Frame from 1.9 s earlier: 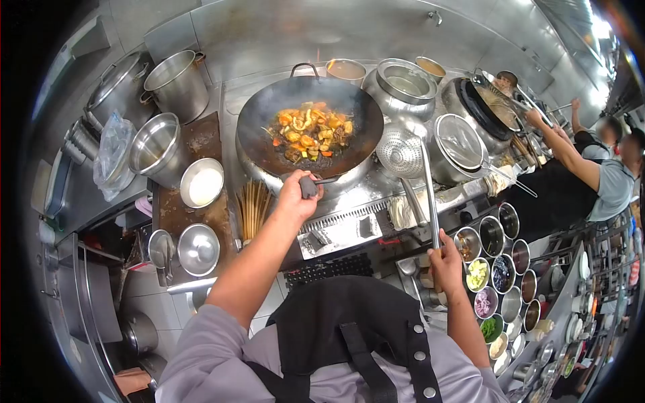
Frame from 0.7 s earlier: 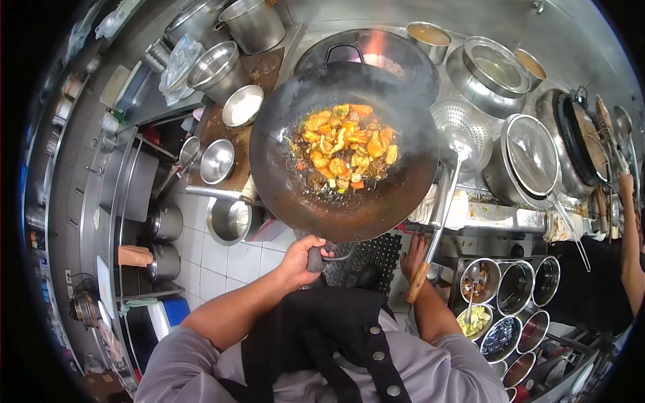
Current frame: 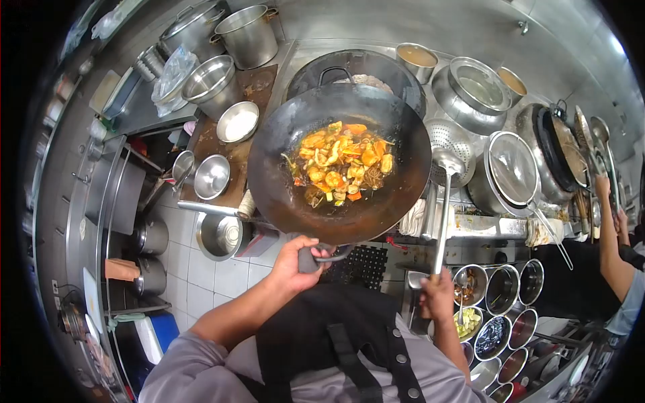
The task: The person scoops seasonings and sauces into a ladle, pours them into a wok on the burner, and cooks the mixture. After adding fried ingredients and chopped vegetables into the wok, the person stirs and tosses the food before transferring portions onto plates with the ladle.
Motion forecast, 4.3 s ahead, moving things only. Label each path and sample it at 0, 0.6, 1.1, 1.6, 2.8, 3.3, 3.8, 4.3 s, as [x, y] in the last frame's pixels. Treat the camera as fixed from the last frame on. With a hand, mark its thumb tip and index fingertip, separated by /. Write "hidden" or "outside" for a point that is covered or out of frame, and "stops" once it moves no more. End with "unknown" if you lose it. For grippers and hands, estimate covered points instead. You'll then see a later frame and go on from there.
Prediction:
black wok: [340, 164] [331, 90] [330, 83] [316, 74] [337, 82] [337, 81] [337, 84] [338, 91]
steel ladle with wooden handle: [443, 222] [366, 148] [409, 141] [218, 61] [360, 48] [395, 69] [361, 90] [376, 158]
gray cloth pot holder: [307, 259] [315, 156] [319, 140] [324, 135] [319, 135] [321, 135] [322, 136] [327, 151]
left hand: [316, 236]/[316, 240] [319, 141]/[317, 142] [323, 122]/[319, 125] [323, 120]/[324, 119] [323, 117]/[321, 120] [324, 118]/[322, 120] [325, 118]/[323, 120] [329, 132]/[329, 132]
right hand: [424, 276]/[427, 266] [391, 223]/[398, 195] [412, 217]/[423, 196] [214, 69]/[225, 61] [380, 64]/[382, 53] [410, 114]/[416, 91] [368, 130]/[374, 114] [438, 256]/[433, 216]

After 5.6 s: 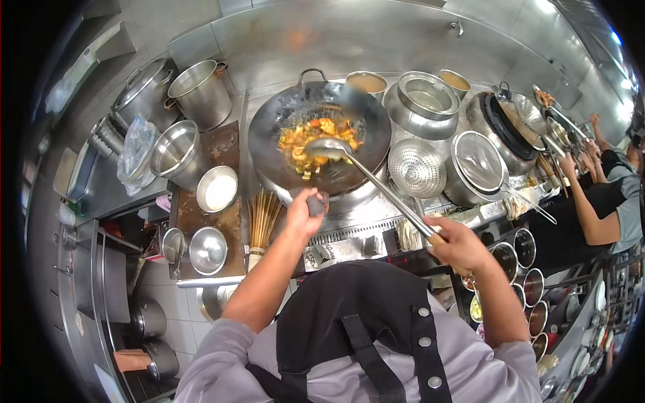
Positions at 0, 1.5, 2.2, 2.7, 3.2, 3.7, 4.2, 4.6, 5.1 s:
black wok: [319, 139] [302, 152] [321, 166] [339, 168] [344, 209] [334, 244] [342, 252] [355, 248] [364, 244]
steel ladle with wooden handle: [381, 188] [376, 179] [398, 301] stops
gray cloth pot holder: [315, 206] [295, 220] [315, 250] [331, 255] [334, 294] [331, 317] [331, 314] [317, 300] [315, 283]
left hand: [314, 187]/[314, 190] [296, 203]/[294, 200] [316, 230]/[315, 235] [334, 236]/[330, 238] [336, 276]/[335, 282] [332, 301]/[330, 303] [333, 301]/[330, 302] [330, 289]/[334, 288] [330, 285]/[328, 286]
right hand: [431, 251]/[425, 223] [395, 243]/[406, 216] [412, 272]/[414, 262] [403, 274]/[406, 258] [416, 327]/[419, 317] [410, 361]/[413, 355] [423, 373]/[426, 366] [439, 392]/[445, 384] outside

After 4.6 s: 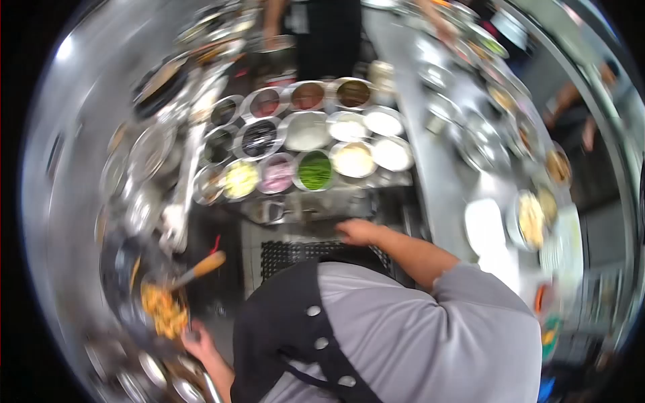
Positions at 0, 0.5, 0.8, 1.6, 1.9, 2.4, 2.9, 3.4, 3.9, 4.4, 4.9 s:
black wok: [151, 295] [158, 285] [156, 287] [155, 295] [161, 297] [159, 295] [161, 297] [156, 289] [147, 306] [143, 309] [216, 292]
steel ladle with wooden handle: [183, 279] [183, 279] [183, 279] [183, 279] [183, 279] [183, 279] [183, 279] [183, 279] [183, 279] [182, 304] [299, 312]
gray cloth pot holder: [192, 334] [189, 329] [186, 325] [189, 331] [189, 329] [187, 329] [189, 330] [191, 329] [194, 327] [194, 346] [260, 389]
white square plate: [485, 226] [485, 226] [485, 226] [483, 227] [503, 227] [506, 227] [523, 246] stops
white square plate: [500, 268] [491, 274] [516, 288] stops
left hand: [183, 322]/[185, 318] [193, 318]/[195, 319] [179, 314]/[183, 311] [182, 317]/[188, 312] [182, 317]/[189, 310] [181, 315]/[191, 309] [181, 318]/[191, 311] [182, 315]/[184, 312] [179, 322]/[182, 322] [184, 336]/[186, 338] [250, 374]/[258, 375]
right hand: [346, 236]/[341, 226] [491, 260]/[503, 249] [529, 247]/[530, 247] [487, 251]/[490, 246] [509, 243]/[508, 244] [497, 245]/[502, 233] [509, 251]/[515, 244] [374, 268]/[366, 258] [282, 235]/[278, 241] [184, 311]/[189, 312] [369, 363]/[340, 338]

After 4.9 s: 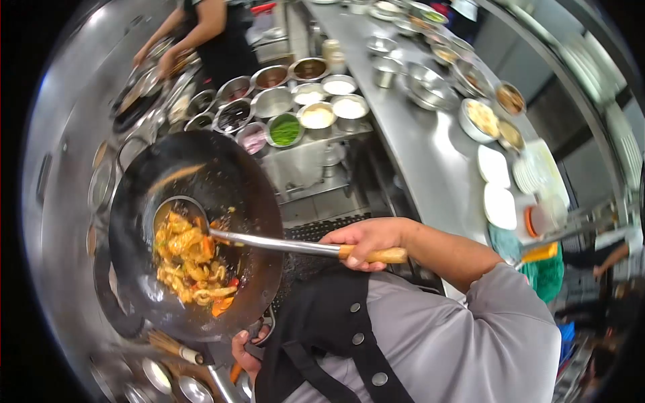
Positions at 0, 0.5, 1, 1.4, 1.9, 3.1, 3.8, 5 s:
black wok: [195, 236] [429, 182] [440, 161] [437, 159] [441, 163] stops
steel ladle with wooden handle: [277, 244] [460, 233] [467, 220] [493, 197] [480, 219] [476, 229] [488, 225] [530, 216]
gray cloth pot holder: [253, 349] [371, 271] [387, 224] [388, 221] [394, 229] stops
left hand: [239, 329]/[248, 330] [381, 250]/[383, 245] [399, 207]/[399, 209] [401, 206]/[400, 210] [407, 213]/[410, 216] stops
right hand: [354, 267]/[320, 253] [495, 294]/[480, 265] [482, 276]/[479, 248] [481, 286]/[498, 256] [474, 294]/[485, 268] [493, 290]/[491, 266] [511, 286]/[502, 265] [527, 273]/[527, 251]

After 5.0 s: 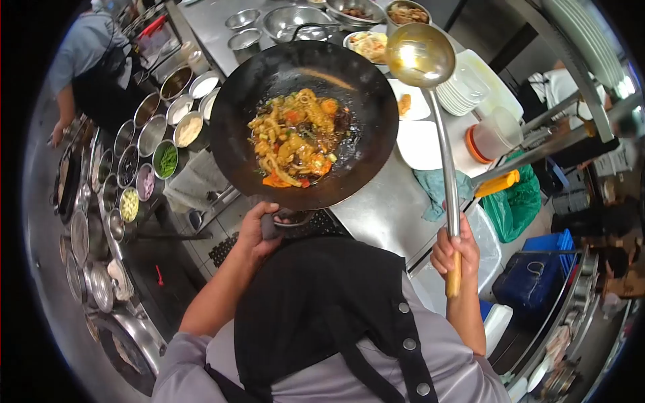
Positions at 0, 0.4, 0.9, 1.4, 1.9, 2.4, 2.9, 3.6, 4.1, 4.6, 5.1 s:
steel ladle with wooden handle: [444, 151] [370, 167] [364, 175] [361, 179] [366, 194] [360, 187] [361, 184] [455, 150] [451, 149] [372, 166] [362, 176]
right hand: [454, 235]/[451, 202] [393, 246]/[395, 209] [392, 253]/[391, 217] [396, 250]/[388, 217] [405, 259]/[395, 231] [402, 252]/[388, 224] [405, 246]/[391, 220] [460, 213]/[458, 189] [446, 205]/[452, 180] [407, 249]/[404, 211] [390, 251]/[392, 216]

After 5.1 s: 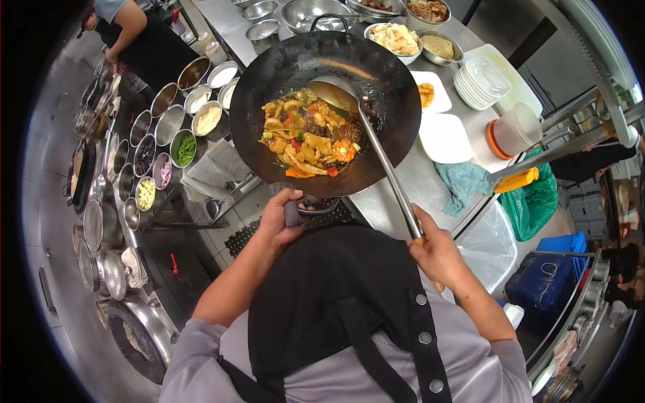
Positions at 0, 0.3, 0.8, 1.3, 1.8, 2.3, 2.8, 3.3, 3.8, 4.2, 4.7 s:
steel ladle with wooden handle: [386, 166] [389, 174] [400, 164] [405, 161] [408, 161] [392, 187] [474, 151] [470, 157] [395, 178] [379, 189] [381, 187]
right hand: [413, 243]/[415, 208] [425, 241]/[416, 213] [439, 240]/[428, 210] [430, 238]/[426, 206] [434, 237]/[429, 206] [431, 260]/[424, 230] [471, 225]/[474, 196] [466, 212]/[471, 190] [438, 267]/[435, 226] [432, 263]/[422, 230] [444, 256]/[424, 232]

